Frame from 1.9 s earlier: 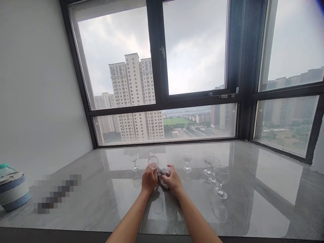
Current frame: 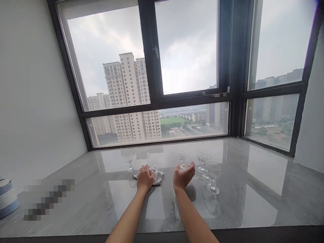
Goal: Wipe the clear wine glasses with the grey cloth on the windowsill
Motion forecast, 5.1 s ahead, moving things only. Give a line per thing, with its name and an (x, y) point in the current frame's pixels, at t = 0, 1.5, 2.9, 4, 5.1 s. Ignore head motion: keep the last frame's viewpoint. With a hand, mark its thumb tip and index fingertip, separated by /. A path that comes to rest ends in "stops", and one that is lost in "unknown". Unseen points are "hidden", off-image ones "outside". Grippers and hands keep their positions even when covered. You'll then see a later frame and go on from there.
grey cloth: (156, 178) (150, 177) (162, 165) (163, 169) (162, 171)
clear wine glass: (129, 161) (131, 163) (151, 168) (153, 168) (154, 172)
left hand: (151, 171)/(150, 169) (135, 168)/(137, 169) (143, 170)/(145, 171) (145, 170)/(147, 171) (147, 172)/(149, 174)
right hand: (181, 164)/(193, 160) (157, 183)/(156, 169) (168, 168)/(168, 161) (164, 170)/(164, 169) (163, 169)/(166, 162)

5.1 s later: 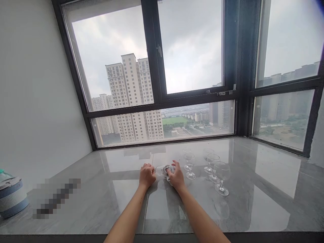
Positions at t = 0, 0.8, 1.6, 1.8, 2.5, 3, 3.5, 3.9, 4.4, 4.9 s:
grey cloth: (169, 171) (165, 175) (166, 185) (166, 185) (166, 185) (166, 185) (166, 185) (166, 185) (168, 188) (231, 203)
clear wine glass: (160, 172) (160, 173) (156, 163) (165, 168) (174, 165) (182, 166) (190, 173) (193, 177) stops
left hand: (152, 172)/(154, 174) (152, 172)/(154, 172) (154, 167)/(156, 166) (159, 172)/(162, 171) (161, 173)/(159, 166) (161, 172)/(158, 168) (159, 171)/(155, 170) (159, 171)/(155, 171) (163, 179)/(165, 180) (175, 186)/(176, 186)
right hand: (169, 169)/(172, 162) (169, 174)/(167, 164) (160, 172)/(165, 164) (161, 172)/(168, 161) (170, 166)/(178, 158) (177, 167)/(186, 159) (189, 173)/(197, 164) (191, 175)/(204, 166) (169, 196)/(169, 175) (240, 210)/(232, 187)

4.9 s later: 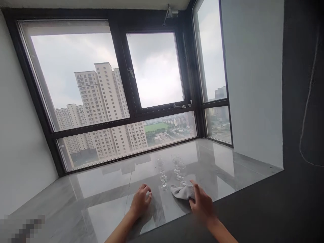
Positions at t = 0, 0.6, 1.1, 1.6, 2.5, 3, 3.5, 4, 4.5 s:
grey cloth: (184, 193) (202, 179) stops
clear wine glass: (163, 172) (163, 172) (163, 172) (163, 172) (163, 172) (163, 172) (163, 171) (163, 172) (131, 175)
clear wine glass: (164, 180) (164, 180) (165, 178) (164, 177) (164, 178) (165, 178) (166, 178) (166, 180) (132, 182)
left hand: (150, 193)/(151, 192) (168, 183)/(160, 179) (166, 180)/(161, 176) (166, 179)/(162, 175) (167, 184)/(167, 176) (165, 183)/(167, 178) (167, 182)/(167, 180) (168, 183)/(167, 180) (134, 187)/(134, 184)
right hand: (194, 197)/(188, 181) (201, 184)/(202, 174) (203, 182)/(203, 175) (202, 182)/(202, 175) (203, 182)/(202, 176) stops

